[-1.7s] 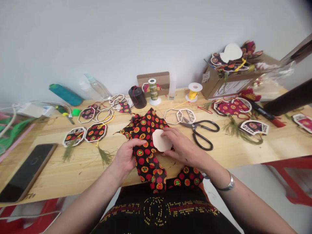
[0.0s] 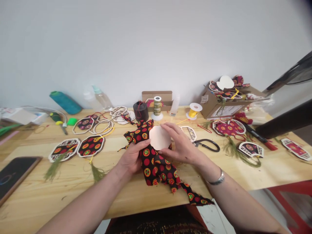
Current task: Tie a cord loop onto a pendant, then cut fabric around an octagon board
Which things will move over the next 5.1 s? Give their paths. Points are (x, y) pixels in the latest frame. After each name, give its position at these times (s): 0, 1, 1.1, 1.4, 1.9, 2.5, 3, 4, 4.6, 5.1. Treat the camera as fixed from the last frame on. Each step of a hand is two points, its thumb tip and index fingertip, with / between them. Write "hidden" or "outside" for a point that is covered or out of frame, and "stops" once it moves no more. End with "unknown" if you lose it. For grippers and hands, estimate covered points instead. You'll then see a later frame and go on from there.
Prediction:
plain pale octagon board: (160, 138) (159, 139) (159, 139) (160, 140) (162, 140) (166, 139) (167, 140) (166, 143) (165, 144) (166, 142)
left hand: (152, 143)/(155, 133) (152, 142)/(151, 132) (153, 142)/(151, 131) (156, 141)/(151, 129) (155, 141)/(151, 129) (152, 140)/(150, 129) (152, 140)/(150, 131) (155, 147)/(158, 140) (156, 142)/(162, 141) (150, 135)/(156, 134)
right hand: (160, 152)/(158, 125) (172, 124)/(169, 131) (171, 124)/(169, 133) (168, 129)/(172, 138) (166, 135)/(175, 139) (170, 136)/(176, 140) (172, 137)/(177, 140) (169, 140)/(174, 143) (169, 141)/(177, 143) (170, 139)/(176, 141)

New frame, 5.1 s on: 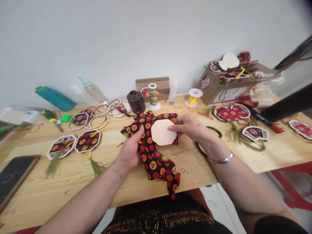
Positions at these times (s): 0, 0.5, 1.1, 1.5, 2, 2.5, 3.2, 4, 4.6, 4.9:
black fabric with red and orange dots: (150, 150) (150, 150) (149, 155) (150, 156) (150, 157) stops
plain pale octagon board: (163, 132) (163, 133) (163, 135) (162, 136) (161, 138) stops
left hand: (146, 126)/(153, 124) (150, 128)/(152, 123) (158, 137)/(155, 129) (158, 142)/(158, 129) (160, 141)/(159, 127) (160, 143)/(158, 129) (160, 144)/(160, 133) stops
right hand: (167, 128)/(174, 130) (167, 129)/(176, 131) (165, 131)/(176, 131) (164, 132)/(175, 134) (164, 134)/(174, 134) (164, 135)/(173, 135) (162, 134)/(170, 136) (164, 124)/(171, 129) (164, 132)/(171, 135) (163, 134)/(171, 135)

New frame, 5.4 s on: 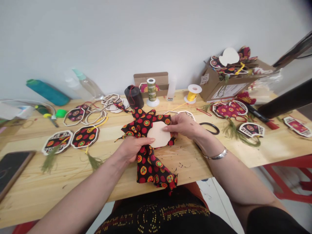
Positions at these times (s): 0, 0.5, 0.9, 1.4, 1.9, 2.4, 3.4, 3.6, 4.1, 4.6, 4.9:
black fabric with red and orange dots: (147, 153) (147, 152) (146, 152) (143, 149) (140, 148) (144, 150) stops
plain pale octagon board: (158, 135) (157, 133) (156, 133) (152, 129) (151, 127) (154, 130) stops
large black scissors: (204, 127) (204, 127) (200, 132) (208, 160) (173, 171) (173, 162) stops
left hand: (157, 139)/(157, 132) (154, 139)/(155, 133) (153, 138)/(153, 132) (149, 137)/(152, 128) (148, 135)/(152, 128) (150, 138)/(157, 137) (150, 138)/(156, 133) stops
right hand: (161, 130)/(168, 131) (197, 119)/(195, 124) (206, 140)/(203, 133) (207, 159)/(188, 157) (180, 163)/(156, 175) (179, 156)/(158, 163) (174, 159)/(165, 176) (173, 159)/(165, 174) (173, 159)/(164, 172) (171, 159)/(162, 170) (170, 157)/(161, 169)

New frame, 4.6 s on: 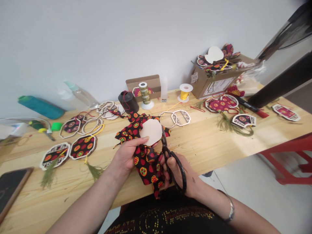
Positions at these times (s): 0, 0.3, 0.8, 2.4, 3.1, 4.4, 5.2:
large black scissors: (169, 159) (169, 159) (169, 159) (175, 160) (180, 158) stops
left hand: (148, 141)/(154, 136) (149, 141)/(154, 135) (150, 141)/(156, 138) (148, 142)/(152, 132) (147, 143)/(152, 133) (148, 142)/(152, 134) (147, 142)/(149, 131)
right hand: (169, 158)/(162, 170) (168, 156)/(161, 169) (169, 154)/(160, 168) (179, 153)/(166, 168) (185, 150)/(173, 170) (179, 152)/(175, 170) (183, 150)/(177, 170)

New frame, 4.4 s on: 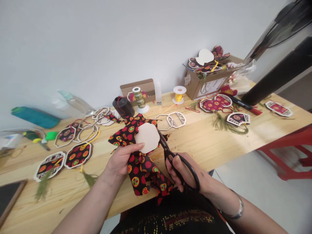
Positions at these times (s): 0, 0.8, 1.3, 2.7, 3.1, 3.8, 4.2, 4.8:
black fabric with red and orange dots: (138, 161) (138, 160) (138, 162) (140, 163) (139, 162) (133, 154) (136, 155) (137, 156)
plain pale octagon board: (147, 138) (146, 137) (147, 139) (149, 140) (148, 139) (139, 132) (143, 134) (146, 136)
large black scissors: (174, 161) (176, 162) (175, 161) (175, 159) (177, 153) (170, 129) stops
left hand: (144, 147)/(148, 138) (142, 146)/(145, 135) (145, 147)/(147, 135) (146, 148)/(147, 138) (144, 146)/(146, 136) (137, 139)/(137, 129) (140, 141)/(140, 132) (143, 142)/(142, 132)
right hand: (172, 156)/(171, 173) (177, 153)/(172, 174) (178, 153)/(169, 173) (169, 156)/(175, 169) (175, 145)/(173, 161) (168, 123)/(173, 141) (168, 124)/(172, 142) (168, 127)/(172, 142)

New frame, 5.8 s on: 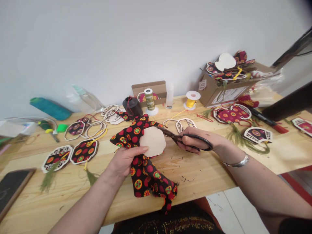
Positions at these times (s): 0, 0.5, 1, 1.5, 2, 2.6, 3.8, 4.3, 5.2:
black fabric with red and orange dots: (141, 162) (139, 163) (140, 162) (141, 162) (141, 164) (142, 167) (142, 169) (141, 170) (142, 171)
plain pale octagon board: (153, 142) (152, 142) (152, 140) (152, 140) (154, 142) (157, 147) (158, 150) (160, 153) (161, 156)
large black scissors: (183, 139) (183, 140) (180, 139) (179, 140) (182, 141) (183, 141) (188, 141) (189, 143) (189, 144)
left hand: (150, 148)/(148, 134) (149, 148)/(147, 133) (149, 146)/(148, 138) (150, 146)/(150, 143) (151, 148)/(150, 141) (153, 152)/(152, 145) (154, 154)/(152, 145) (154, 156)/(154, 147) (155, 159)/(156, 148)
right hand: (183, 140)/(186, 150) (182, 142)/(188, 149) (177, 141)/(187, 149) (173, 142)/(185, 148) (181, 137)/(185, 154) (182, 142)/(186, 152) (187, 151)/(198, 146) (187, 152)/(197, 148) (183, 157)/(196, 149)

